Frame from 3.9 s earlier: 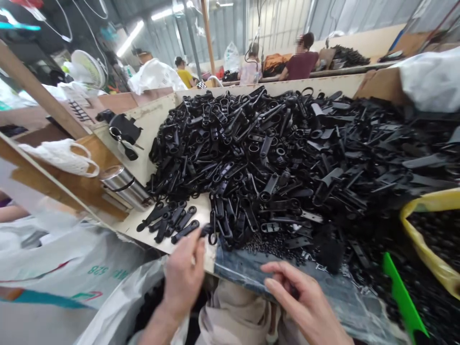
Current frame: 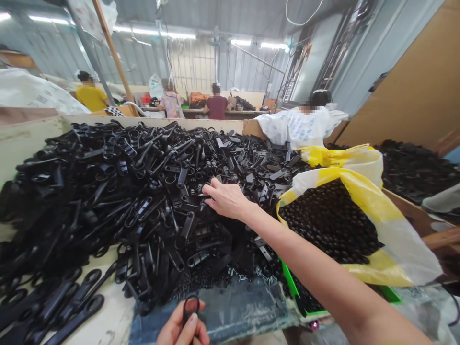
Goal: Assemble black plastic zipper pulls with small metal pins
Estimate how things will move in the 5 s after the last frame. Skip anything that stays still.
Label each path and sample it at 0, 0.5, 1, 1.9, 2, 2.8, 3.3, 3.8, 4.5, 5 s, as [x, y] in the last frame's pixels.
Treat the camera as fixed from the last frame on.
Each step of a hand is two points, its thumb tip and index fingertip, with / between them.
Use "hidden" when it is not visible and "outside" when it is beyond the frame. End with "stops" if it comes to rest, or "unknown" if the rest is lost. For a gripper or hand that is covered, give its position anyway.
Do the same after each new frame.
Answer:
black plastic zipper pull: hidden hidden [187, 326] [216, 343] [216, 343] outside outside outside outside outside
thin metal pick tool: [205, 196] [204, 216] [202, 186] hidden hidden hidden outside outside [244, 323] [244, 329]
right hand: [207, 200]/[207, 193] [210, 214]/[214, 217] [204, 194]/[209, 195] [235, 331]/[225, 324] [236, 329]/[225, 326] outside outside outside [223, 326]/[213, 329] [221, 337]/[213, 340]

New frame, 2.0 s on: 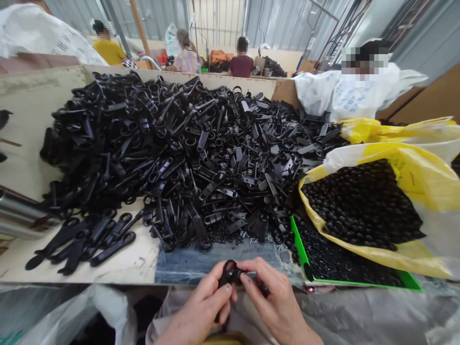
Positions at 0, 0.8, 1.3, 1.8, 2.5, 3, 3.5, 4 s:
black plastic zipper pull: [226, 282] [231, 290] [230, 299] [235, 319] [224, 295] [222, 297] [197, 272] [205, 264]
thin metal pick tool: hidden hidden [257, 313] [255, 295] [252, 273] [252, 277] [233, 249] [250, 242]
left hand: [236, 282]/[239, 263] [233, 299]/[232, 274] [241, 303]/[239, 285] [237, 333]/[248, 314] [241, 300]/[230, 279] [229, 301]/[223, 280] [219, 265]/[211, 274] [216, 259]/[215, 266]
right hand: [245, 276]/[235, 272] [246, 287]/[236, 288] [245, 297]/[235, 298] [239, 320]/[231, 295] [234, 271]/[223, 272] [231, 278]/[223, 279] [236, 246]/[232, 248] [252, 244]/[243, 244]

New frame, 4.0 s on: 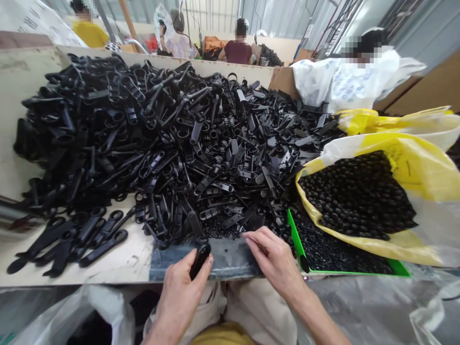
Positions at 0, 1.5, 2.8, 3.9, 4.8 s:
black plastic zipper pull: [200, 261] [168, 252] [193, 302] [170, 253] [175, 256]
thin metal pick tool: [246, 237] [194, 243] [231, 257] [216, 248] [218, 254]
left hand: [211, 255]/[211, 262] [182, 243]/[183, 241] [176, 281]/[201, 273] [193, 244]/[193, 253] [194, 248]/[197, 262]
right hand: [247, 239]/[239, 238] [211, 242]/[196, 235] [237, 256]/[226, 255] [196, 253]/[188, 250] [204, 253]/[199, 257]

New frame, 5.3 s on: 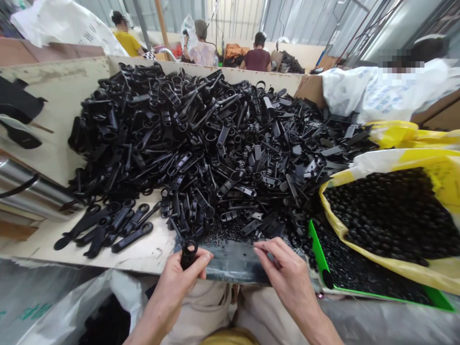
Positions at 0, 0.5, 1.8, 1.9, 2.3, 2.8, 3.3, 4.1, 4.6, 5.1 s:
black plastic zipper pull: [188, 256] [198, 260] [214, 269] [216, 270] [227, 282] [229, 274] [230, 270] [226, 267] [221, 263] [223, 262]
thin metal pick tool: [267, 253] [253, 257] [258, 270] [259, 271] [269, 268] [247, 273] [248, 275] [239, 277] [235, 272] [234, 267]
left hand: [211, 251]/[209, 258] [222, 255]/[220, 262] [236, 262]/[232, 279] [238, 264]/[234, 280] [241, 299]/[241, 274] [238, 294]/[241, 269] [240, 280]/[236, 258] [235, 267]/[236, 261] [229, 262]/[231, 253] [229, 263]/[231, 252]
right hand: [258, 248]/[251, 249] [247, 252]/[241, 256] [240, 269]/[234, 269] [240, 271]/[235, 270] [250, 271]/[246, 271] [240, 273]/[234, 269] [238, 272]/[234, 271] [245, 278]/[229, 263] [248, 280]/[232, 267] [246, 273]/[231, 263]

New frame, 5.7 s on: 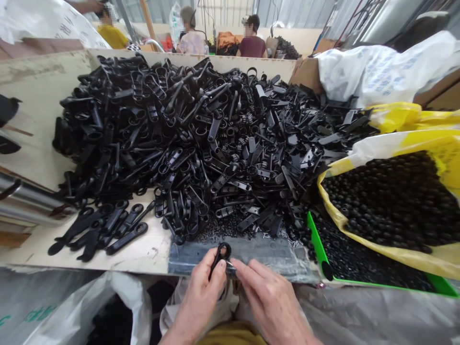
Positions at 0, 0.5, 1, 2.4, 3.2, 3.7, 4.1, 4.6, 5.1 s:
black plastic zipper pull: [219, 260] [217, 257] [218, 257] hidden [207, 261] [223, 252] [233, 258] [237, 257] [235, 261]
flat black plastic cover piece: hidden hidden hidden hidden hidden [249, 273] [245, 268] [243, 264] [235, 267]
right hand: [246, 273]/[230, 261] [248, 277]/[229, 256] [251, 280]/[230, 256] [265, 298]/[246, 273] [263, 221]/[261, 226] [259, 283]/[251, 268] [256, 283]/[251, 267] [247, 278]/[245, 263] [248, 277]/[243, 257]

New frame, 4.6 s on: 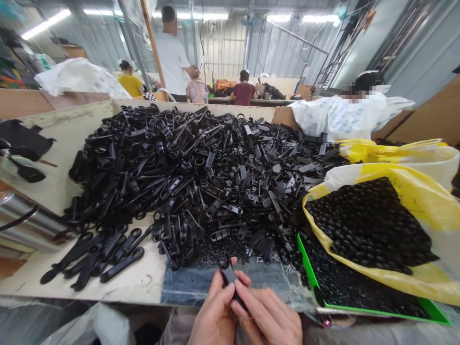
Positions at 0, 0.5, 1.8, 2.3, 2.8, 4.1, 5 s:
black plastic zipper pull: [229, 278] [228, 283] [237, 303] [202, 295] [166, 288] [132, 268] [132, 268]
black plastic zipper pull: hidden hidden hidden hidden hidden [175, 264] [205, 295]
left hand: [230, 279]/[235, 262] [230, 279]/[233, 270] [231, 328]/[238, 301] [232, 325]/[227, 332] [162, 284]/[177, 299] [186, 238]/[190, 233] [219, 284]/[221, 266]
right hand: [240, 303]/[236, 283] [240, 301]/[235, 280] [231, 310]/[225, 301] unknown

